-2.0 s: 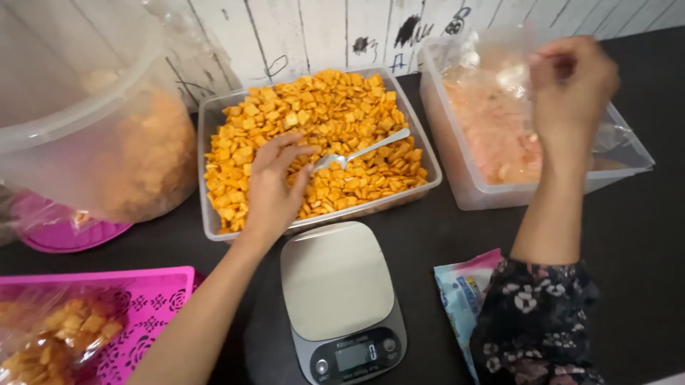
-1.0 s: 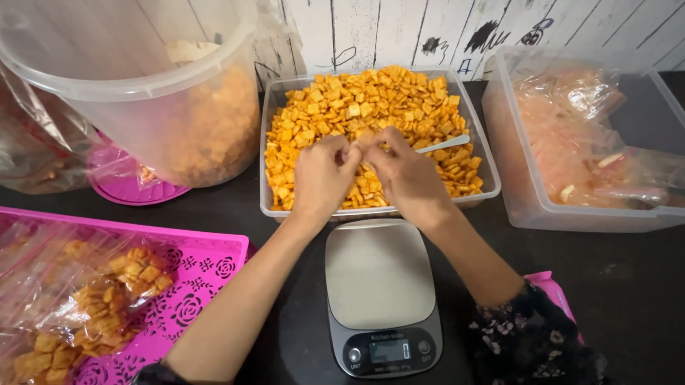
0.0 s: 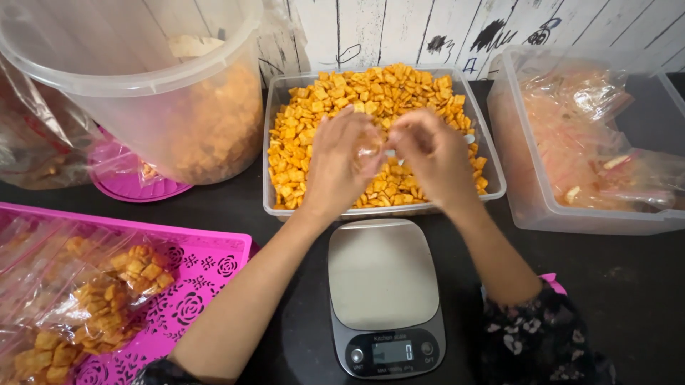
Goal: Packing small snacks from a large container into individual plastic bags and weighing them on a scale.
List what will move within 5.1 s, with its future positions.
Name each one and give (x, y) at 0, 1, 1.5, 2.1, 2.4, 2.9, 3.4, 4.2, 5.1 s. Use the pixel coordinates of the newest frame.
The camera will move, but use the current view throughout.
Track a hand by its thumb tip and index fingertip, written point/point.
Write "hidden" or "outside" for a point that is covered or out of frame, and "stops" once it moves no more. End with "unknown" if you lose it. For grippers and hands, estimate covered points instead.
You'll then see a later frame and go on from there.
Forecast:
metal spoon: (398, 154) (435, 138) (459, 136) (431, 141) (435, 128) (386, 149) (436, 130) (411, 136) (432, 140)
small clear zip bag: (370, 148) (353, 150) (359, 153) (358, 154) (358, 153) (365, 160) (351, 145) (366, 158) (358, 155)
left hand: (385, 159)/(378, 138) (351, 157)/(352, 144) (380, 162)/(364, 142) (363, 164)/(356, 153) (368, 166)/(361, 147) (386, 168)/(371, 143) (373, 153)/(358, 120) (377, 173)/(366, 147) (373, 144)/(370, 116)
right hand: (393, 132)/(392, 129) (456, 105)/(457, 95) (495, 92)/(493, 74) (473, 107)/(463, 104) (492, 89)/(480, 82) (395, 135)/(388, 114) (471, 97)/(461, 99) (443, 105)/(440, 94) (461, 109)/(457, 105)

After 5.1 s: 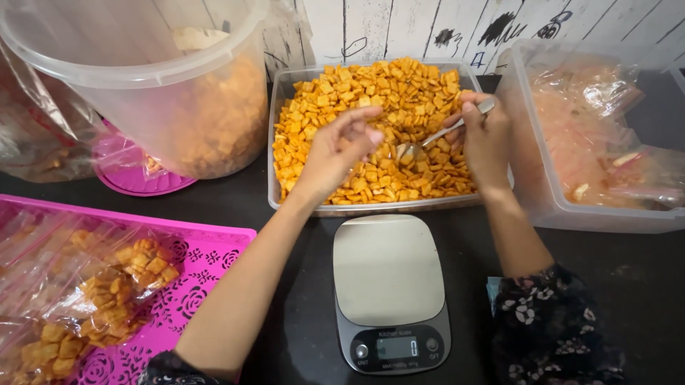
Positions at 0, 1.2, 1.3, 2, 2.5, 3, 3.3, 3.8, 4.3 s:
metal spoon: (439, 135) (476, 94) (452, 116) hidden hidden hidden (433, 167) stops
small clear zip bag: (365, 150) (375, 144) (373, 149) (377, 166) (382, 166) (395, 172) (392, 223) (381, 271) (383, 274)
left hand: (380, 139)/(377, 110) (379, 129)/(385, 100) (372, 126)/(390, 108) (385, 124)/(382, 102) (395, 131)/(390, 120) (410, 147)/(405, 135) (378, 192)/(382, 188) (365, 243)/(364, 229) (361, 241)/(357, 217)
right hand: (469, 104)/(465, 99) (528, 66)/(523, 56) (497, 80)/(498, 68) (385, 141)/(394, 130) (391, 138)/(396, 130) (398, 137)/(411, 133) (389, 196)/(392, 183) (395, 232)/(395, 223) (415, 214)/(413, 214)

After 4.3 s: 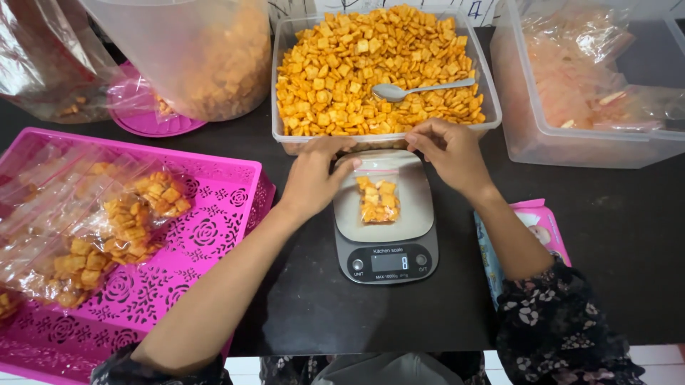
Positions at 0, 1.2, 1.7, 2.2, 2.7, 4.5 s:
small clear zip bag: (378, 194) (359, 130) (382, 189) (383, 190) (376, 183) hidden
pink plastic tray with floral cutouts: (125, 242) (125, 242) (125, 242) (125, 242) (125, 242) (139, 263)
left hand: (358, 162)/(355, 142) (352, 108)/(357, 106) (361, 158)/(361, 154) (359, 152)/(357, 140) (373, 151)/(375, 141) outside
right hand: (408, 135)/(407, 137) (359, 105)/(357, 103) (394, 163)/(388, 158) (417, 138)/(407, 124) (388, 165)/(386, 152) (420, 86)/(421, 85)

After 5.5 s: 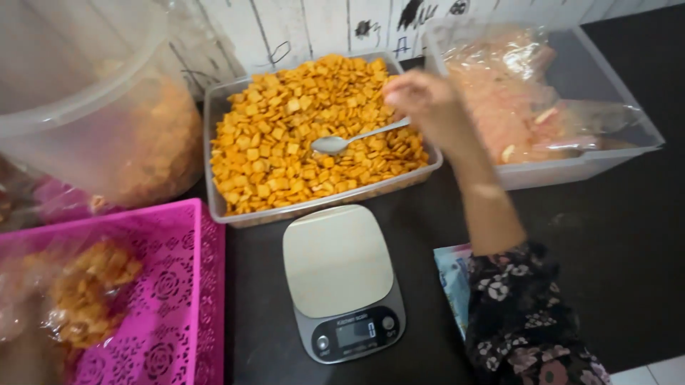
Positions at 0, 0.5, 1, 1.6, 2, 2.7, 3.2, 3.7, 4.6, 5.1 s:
metal spoon: (361, 136) (361, 136) (361, 136) (361, 136) (361, 136) (361, 136) (361, 136) (361, 136) (362, 142) (350, 124)
small clear zip bag: hidden (490, 142) (488, 39) (315, 135) (314, 136) (309, 149) (317, 162) (318, 165) (294, 157) (298, 159)
left hand: (117, 239)/(77, 205) (304, 172)/(311, 147) (313, 162)/(326, 148) (319, 149)/(308, 138) (310, 156)/(309, 155) (312, 160)/(307, 130) (337, 182)/(322, 115) (339, 173)/(325, 140) (305, 160)/(300, 138) (309, 166)/(305, 142)
right hand: (390, 96)/(389, 88) (470, 147)/(486, 129) (485, 61)/(479, 56) (311, 156)/(319, 158) (325, 137)/(340, 136) (328, 160)/(322, 150) (318, 177)/(308, 151) (316, 171)/(313, 152) (386, 145)/(385, 141) (368, 103)/(371, 98)

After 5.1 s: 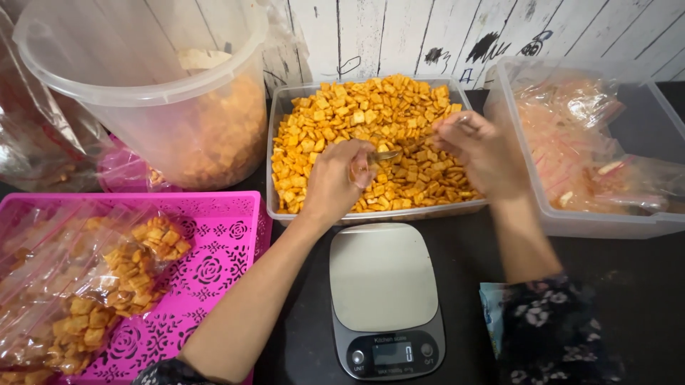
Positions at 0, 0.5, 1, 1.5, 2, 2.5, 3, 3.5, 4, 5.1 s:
metal spoon: (417, 142) (486, 150) (453, 137) (411, 145) (402, 143) (414, 141) (440, 143) (444, 126) (432, 121) hidden
small clear zip bag: (362, 168) (357, 166) (360, 169) (373, 168) (363, 157) (364, 157) (358, 157) (360, 161) (357, 155) (384, 184)
left hand: (370, 176)/(372, 152) (358, 168)/(361, 148) (364, 174)/(363, 155) (383, 181)/(376, 147) (395, 168)/(370, 122) (391, 160)/(379, 137) (377, 168)/(360, 135) (376, 172)/(361, 147) (383, 159)/(365, 126) (386, 154)/(383, 126)
right hand: (443, 125)/(446, 121) (520, 103)/(500, 100) (495, 115)/(488, 109) (439, 119)/(435, 106) (424, 128)/(425, 95) (455, 128)/(453, 98) (468, 116)/(459, 112) (494, 100)/(491, 88) (480, 117)/(474, 100) (388, 158)/(386, 149)

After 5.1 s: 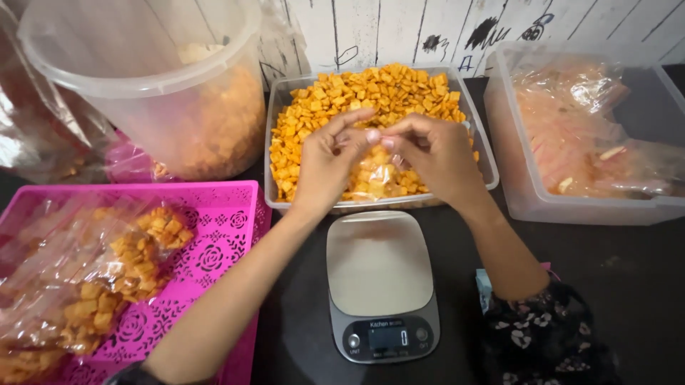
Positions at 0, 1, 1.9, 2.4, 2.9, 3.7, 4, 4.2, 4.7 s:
small clear zip bag: (378, 169) (381, 268) (356, 229) (179, 222) (187, 222) stops
small clear zip bag: hidden hidden hidden hidden hidden (561, 171) (579, 147) (609, 109) (647, 53)
left hand: (380, 139)/(377, 112) (348, 231)/(351, 216) (346, 221)/(349, 215) (159, 212)/(161, 208) (286, 160)/(275, 168) (358, 161)/(361, 139) (360, 163)/(362, 142) (362, 164)/(366, 144) (383, 165)/(383, 145)
right hand: (382, 144)/(380, 135) (411, 221)/(409, 214) (357, 216)/(357, 209) (401, 119)/(399, 116) (521, 83)/(521, 82) (567, 172)/(553, 163) (585, 152)/(586, 148) (624, 98)/(637, 95) (644, 41)/(669, 41)

